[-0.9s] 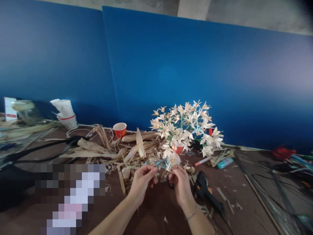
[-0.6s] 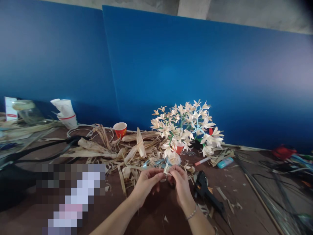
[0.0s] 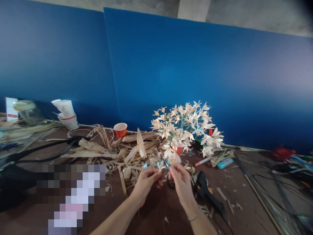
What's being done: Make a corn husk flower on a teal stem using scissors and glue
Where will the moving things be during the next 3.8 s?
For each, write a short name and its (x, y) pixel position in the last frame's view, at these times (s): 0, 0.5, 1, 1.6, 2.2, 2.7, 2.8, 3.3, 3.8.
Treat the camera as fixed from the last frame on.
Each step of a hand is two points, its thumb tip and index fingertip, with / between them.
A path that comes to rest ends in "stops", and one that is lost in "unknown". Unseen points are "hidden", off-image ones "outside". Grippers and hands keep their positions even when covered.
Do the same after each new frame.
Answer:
black hot glue gun: (204, 188) (204, 188) (196, 184) (177, 180) (176, 184) stops
left hand: (163, 171)/(163, 176) (159, 168)/(158, 171) (161, 170)/(159, 172) (162, 170)/(162, 175) stops
right hand: (171, 166)/(171, 174) (220, 205)/(215, 188) (197, 190)/(193, 182) (175, 185)/(177, 174) (173, 186)/(171, 184) (173, 186)/(170, 187) stops

